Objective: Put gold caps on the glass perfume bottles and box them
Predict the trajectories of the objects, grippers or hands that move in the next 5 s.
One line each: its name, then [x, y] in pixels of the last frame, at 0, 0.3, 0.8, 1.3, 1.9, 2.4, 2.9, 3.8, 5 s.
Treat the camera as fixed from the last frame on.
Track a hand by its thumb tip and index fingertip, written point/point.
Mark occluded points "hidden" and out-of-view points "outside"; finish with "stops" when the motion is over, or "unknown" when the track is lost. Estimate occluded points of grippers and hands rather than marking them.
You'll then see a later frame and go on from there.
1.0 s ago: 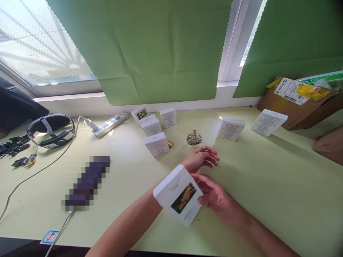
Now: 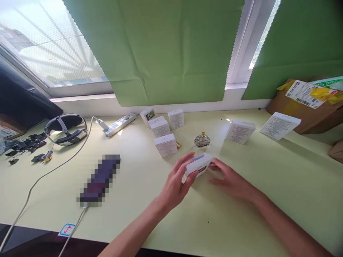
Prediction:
white perfume box: [198, 168] [205, 174] [207, 160] [210, 164] [211, 167] [205, 162] [199, 159] [194, 157] [211, 171]
round glass perfume bottle: [202, 141] [202, 141] [202, 141] [202, 141] [202, 141] [202, 141] [210, 138] [191, 141] [228, 121]
left hand: [193, 174]/[197, 161] [205, 194]/[198, 158] [197, 168]/[196, 149] [194, 175]/[205, 169] [197, 174]/[203, 167] [193, 169]/[198, 162] [192, 165]/[193, 158] [189, 161]/[185, 151] [203, 166]/[195, 148]
right hand: [209, 176]/[204, 161] [208, 191]/[210, 154] [218, 159]/[210, 146] [214, 163]/[212, 154] [213, 164]/[210, 154] [220, 147]/[218, 140] [211, 138]/[212, 135] [199, 142]/[197, 136] [233, 123]/[236, 113]

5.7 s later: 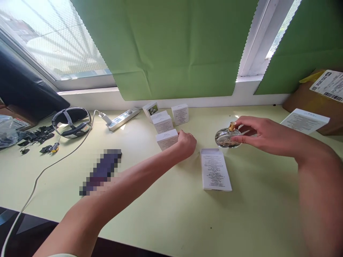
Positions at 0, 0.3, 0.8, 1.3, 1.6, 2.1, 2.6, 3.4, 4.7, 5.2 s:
white perfume box: [215, 171] [215, 171] [215, 171] [215, 171] [215, 171] [215, 171] [216, 167] [211, 148] stops
round glass perfume bottle: [228, 138] [221, 140] [208, 138] [208, 140] [208, 140] [211, 138] [217, 130] [210, 127] [208, 140] [208, 142]
gold bottle cap: [192, 136] [197, 133] [207, 127] [208, 131] [209, 134] [214, 131] [227, 119] [226, 114] [214, 129] [213, 134]
left hand: [194, 150]/[192, 147] [194, 143]/[192, 146] [209, 127]/[212, 125] [214, 131]/[215, 129] [213, 128]/[214, 130] [214, 128]/[212, 127] [209, 156]/[208, 154] [206, 148]/[206, 142] [205, 151]/[200, 136] [206, 153]/[203, 137]
right hand: [231, 137]/[231, 132] [224, 140]/[223, 134] [210, 139]/[209, 137] [208, 141]/[208, 136] [209, 141]/[208, 136] [212, 137]/[213, 134] [220, 129]/[221, 126] [217, 131]/[218, 121] [212, 140]/[218, 138] [215, 143]/[226, 143]

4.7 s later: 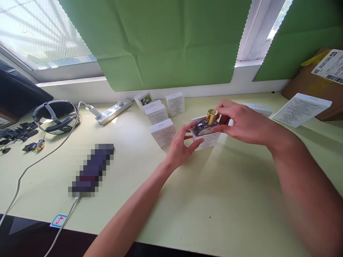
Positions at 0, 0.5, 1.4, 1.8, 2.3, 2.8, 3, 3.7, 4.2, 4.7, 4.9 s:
round glass perfume bottle: [204, 128] [205, 130] [206, 131] [204, 132] [202, 133] [206, 135] [208, 137] [207, 132] [204, 131] hidden hidden
gold bottle cap: [211, 116] [211, 121] [208, 125] [208, 128] [209, 131] [210, 133] [210, 136] [202, 131] [197, 130] hidden hidden
left hand: [202, 141]/[197, 125] [203, 143]/[200, 126] [202, 143]/[202, 124] [202, 143]/[203, 126] [202, 143]/[202, 125] [204, 146]/[204, 128] [204, 147]/[205, 129] [201, 144]/[202, 128] [197, 139]/[199, 125] [196, 138]/[199, 126] [198, 140]/[199, 129]
right hand: [209, 128]/[216, 127] [213, 131]/[224, 130] [205, 120]/[215, 132] [203, 117]/[211, 127] [202, 120]/[207, 128] [204, 127]/[214, 135] [209, 129]/[223, 132] [215, 131]/[216, 129] [210, 143]/[198, 129] [210, 144]/[198, 131] [210, 145]/[200, 136]

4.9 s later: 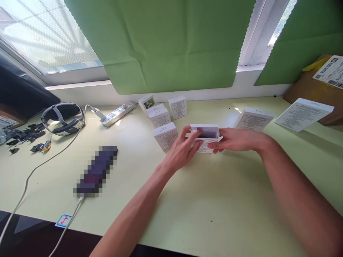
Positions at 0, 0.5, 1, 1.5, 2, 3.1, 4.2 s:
left hand: [200, 143]/[201, 133] [198, 139]/[198, 132] [198, 139]/[201, 133] [202, 143]/[207, 135] [201, 143]/[203, 132] [192, 132]/[197, 124] [193, 136]/[200, 135]
right hand: [212, 149]/[202, 139] [211, 149]/[203, 141] [211, 149]/[200, 138] [210, 145]/[200, 136] [217, 131]/[203, 132] [212, 128]/[202, 132] [211, 139]/[200, 134]

